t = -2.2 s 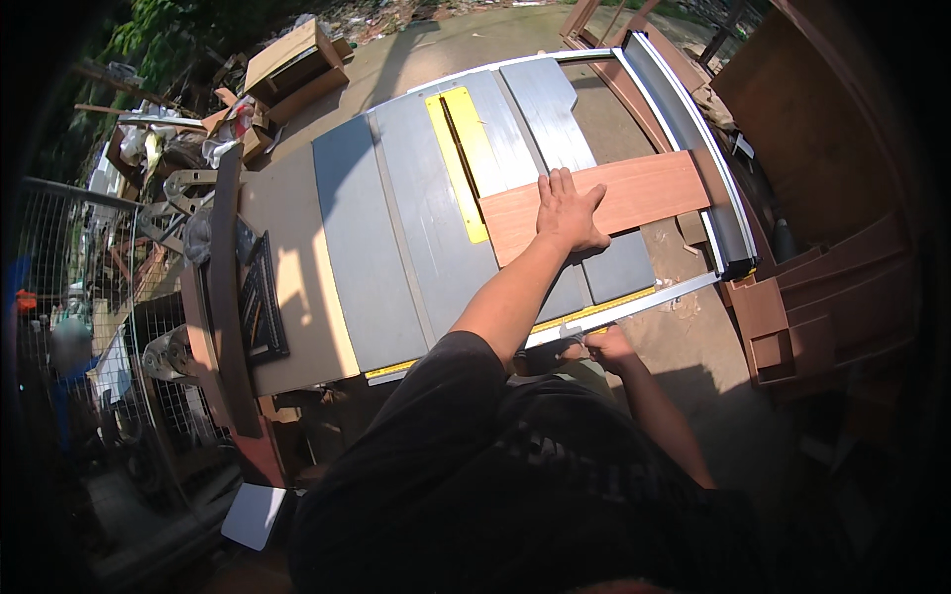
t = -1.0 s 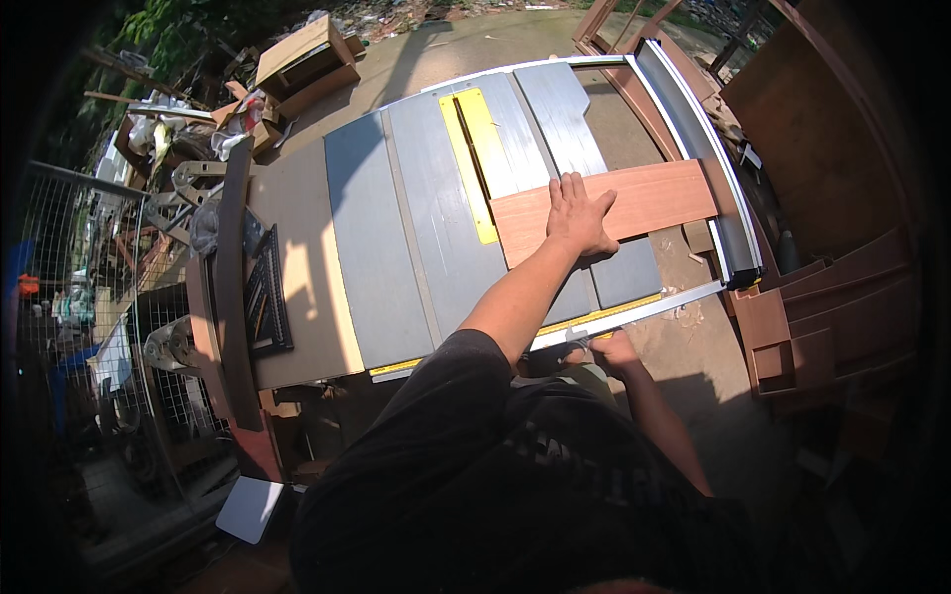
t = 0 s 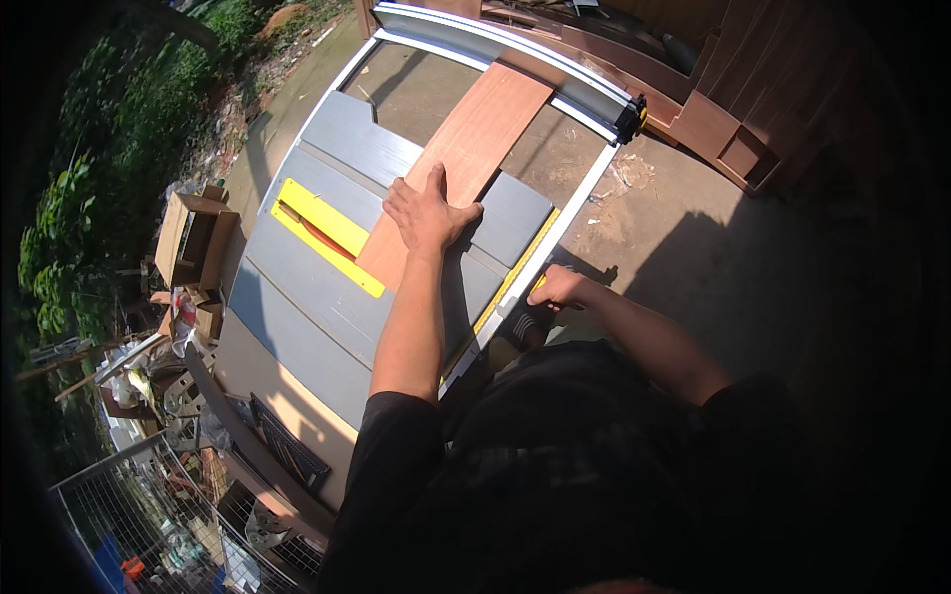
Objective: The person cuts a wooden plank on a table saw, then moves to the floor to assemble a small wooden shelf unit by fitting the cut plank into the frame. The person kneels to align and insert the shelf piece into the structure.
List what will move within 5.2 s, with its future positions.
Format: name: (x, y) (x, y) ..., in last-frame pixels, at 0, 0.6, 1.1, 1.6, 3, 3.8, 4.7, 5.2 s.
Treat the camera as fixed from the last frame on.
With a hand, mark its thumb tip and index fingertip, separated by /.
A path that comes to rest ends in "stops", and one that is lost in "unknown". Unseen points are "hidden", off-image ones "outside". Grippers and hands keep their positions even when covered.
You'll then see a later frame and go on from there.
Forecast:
reddish plywood plank: (456, 160) (452, 159) (456, 172) (471, 163) (451, 177) (441, 168) (425, 159) (414, 156)
left hand: (475, 211)/(437, 166) (454, 227)/(415, 177) (456, 246)/(416, 194) (472, 235)/(432, 181) (481, 205)/(443, 161) (469, 198)/(431, 154) (453, 186)/(415, 144) (443, 180)/(405, 138)
right hand: (529, 302)/(529, 297) (541, 203)/(537, 206) (483, 206)/(483, 207) (486, 201)/(485, 190) (510, 176)/(451, 147) (499, 171)/(441, 140) (485, 158)/(428, 130) (473, 152)/(418, 126)

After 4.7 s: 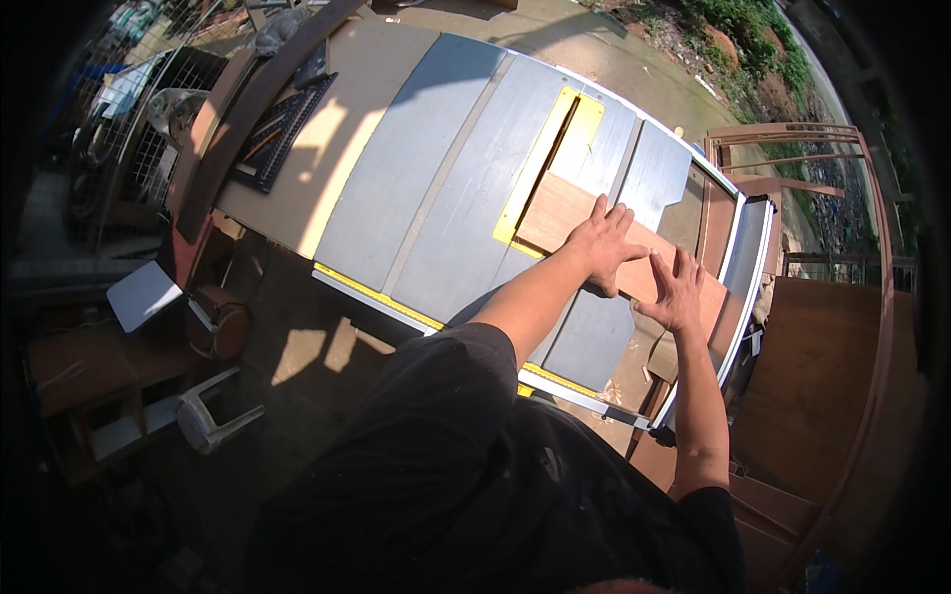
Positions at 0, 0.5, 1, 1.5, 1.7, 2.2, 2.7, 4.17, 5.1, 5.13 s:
reddish plywood plank: (630, 255) (633, 243) (638, 232) (642, 221) (644, 217) (649, 203) (651, 186) (759, 286) (467, 492) (458, 495)
left hand: (609, 290)/(647, 248) (614, 280)/(651, 238) (618, 270)/(656, 228) (623, 258)/(658, 219) (626, 252)/(659, 213) (631, 238)/(661, 200) (635, 222)/(664, 184) (711, 299)/(786, 335) (398, 408)/(397, 410) (388, 413)/(388, 417)
right hand: (632, 310)/(655, 253) (637, 299)/(658, 243) (642, 290)/(662, 232) (646, 280)/(666, 224) (648, 276)/(668, 219) (652, 260)/(671, 205) (657, 245)/(674, 190) (783, 355)/(812, 358) (471, 543)/(484, 549) (462, 545)/(475, 550)

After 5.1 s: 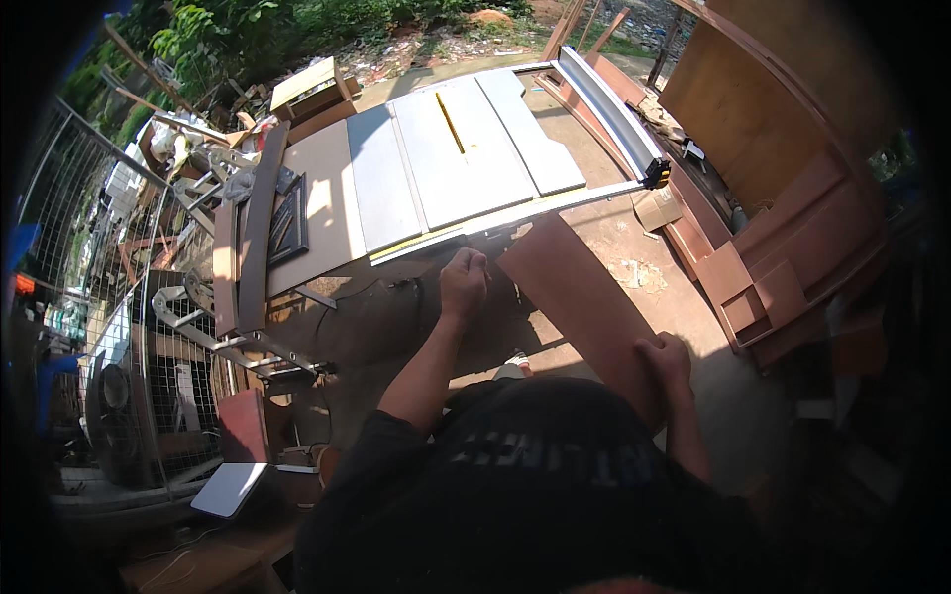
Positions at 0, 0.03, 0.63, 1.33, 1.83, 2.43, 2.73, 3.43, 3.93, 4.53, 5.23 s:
reddish plywood plank: (590, 312) (588, 322) (446, 348) (305, 402) (317, 362) (333, 301) (332, 303) (340, 298) (353, 307) (386, 299) (355, 324)
left hand: (482, 254)/(485, 265) (480, 265)/(484, 278) (392, 344)/(402, 329) (300, 411)/(290, 412) (317, 365)/(312, 370) (274, 325)/(289, 319) (258, 321)/(260, 320) (260, 305)/(272, 306) (278, 307)/(279, 295) (254, 294)/(280, 287) (269, 296)/(279, 299)
right hand: (637, 345)/(654, 353) (634, 356)/(651, 363) (500, 348)/(512, 342) (417, 274)/(423, 275) (431, 332)/(423, 317) (402, 279)/(416, 283) (400, 282)/(421, 290) (328, 280)/(356, 273) (330, 290)/(359, 284) (428, 307)/(449, 326) (442, 316)/(463, 325)

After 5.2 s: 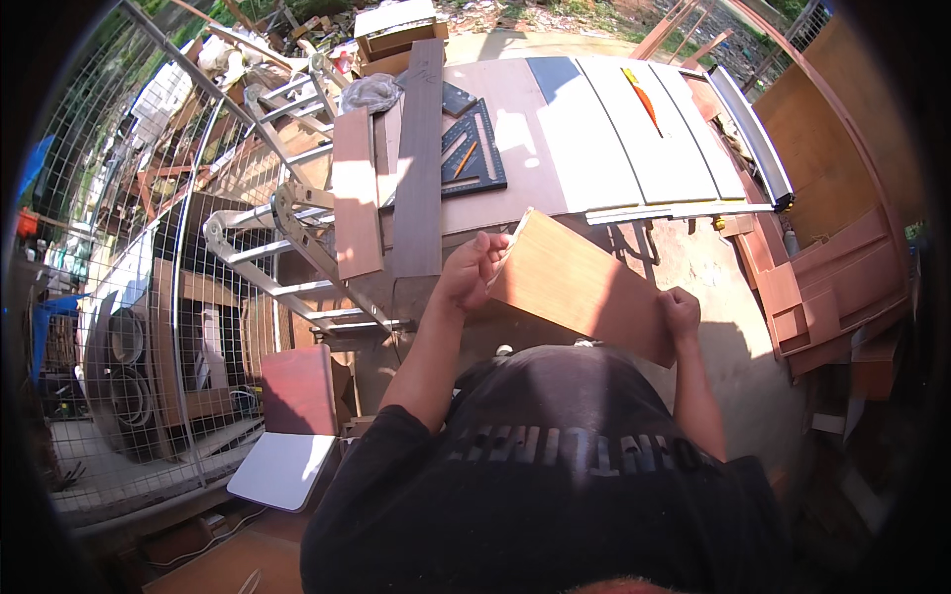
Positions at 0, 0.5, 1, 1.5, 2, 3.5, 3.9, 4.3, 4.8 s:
reddish plywood plank: (587, 287) (591, 294) (595, 296) (606, 302) (647, 345) (520, 549) (525, 575) outside outside
left hand: (493, 236)/(507, 242) (506, 254)/(504, 273) (531, 244)/(538, 247) (500, 223)/(486, 236) (467, 232)/(443, 211) unknown
right hand: (657, 291)/(665, 301) (665, 295)/(671, 304) (668, 297)/(673, 306) (672, 307)/(681, 322) (686, 380)/(678, 398) (520, 561)/(503, 548) (536, 579)/(521, 568) outside outside

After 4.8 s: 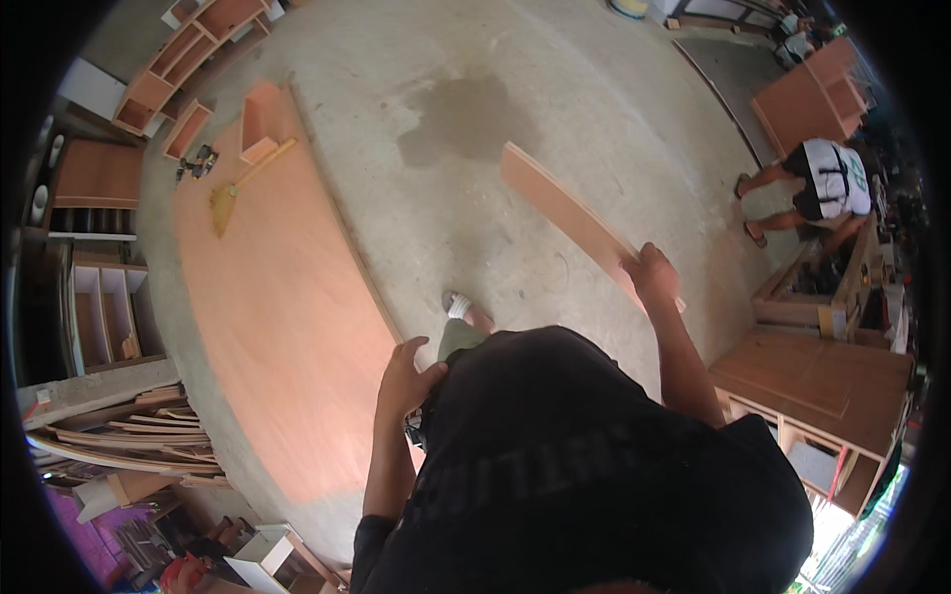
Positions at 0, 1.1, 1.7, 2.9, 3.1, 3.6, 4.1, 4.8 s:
reddish plywood plank: (587, 226) (313, 28) (269, 48) (276, 91) (241, 117) (233, 99) (253, 108) (250, 105)
left hand: (448, 367)/(427, 339) (305, 33)/(316, 31) (264, 48)/(269, 49) (272, 118)/(265, 117) (228, 137)/(222, 144) (240, 108)/(235, 110) (257, 102)/(252, 101) (254, 114)/(246, 109)
right hand: (624, 263)/(644, 264) outside (284, 25)/(282, 23) (275, 81)/(279, 79) (248, 96)/(251, 103) (240, 80)/(228, 70) (264, 80)/(251, 88) (246, 93)/(246, 93)

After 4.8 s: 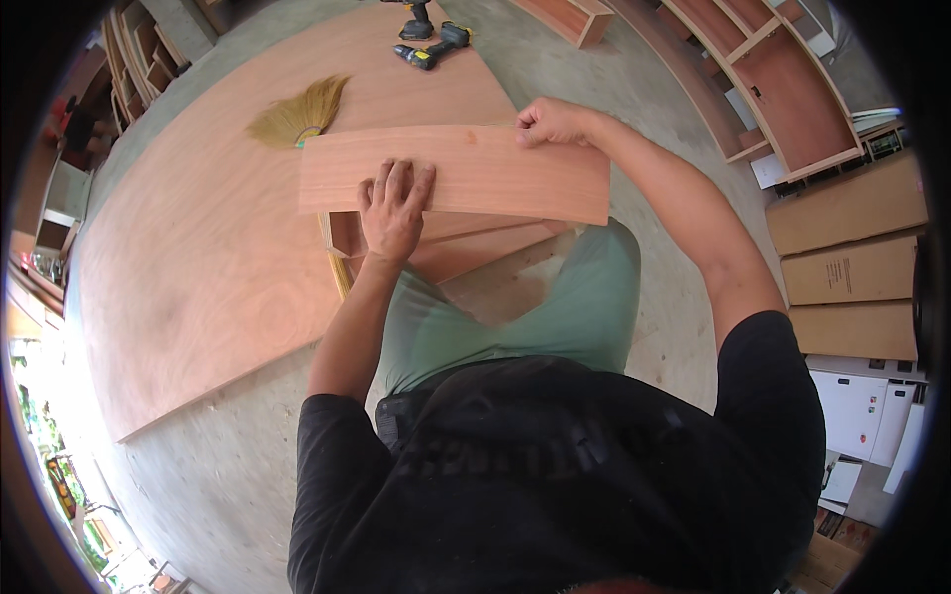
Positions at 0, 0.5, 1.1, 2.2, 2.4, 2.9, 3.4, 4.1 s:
reddish plywood plank: (458, 171) (432, 198) (431, 211) (432, 212) (427, 209) (441, 211) (419, 214) (429, 213)
left hand: (416, 194)/(432, 165) (419, 197)/(418, 181) (430, 206)/(426, 199) (390, 216)/(360, 198) (351, 235)/(319, 228) (341, 244)/(341, 229) (340, 249)/(329, 231) (337, 248)/(340, 234)
right hand: (517, 145)/(523, 144) (514, 189)/(517, 171) (523, 197)/(523, 180) (536, 198)/(533, 181) (538, 196)/(532, 178) (547, 196)/(545, 178) (525, 194)/(526, 176) (541, 199)/(538, 184)

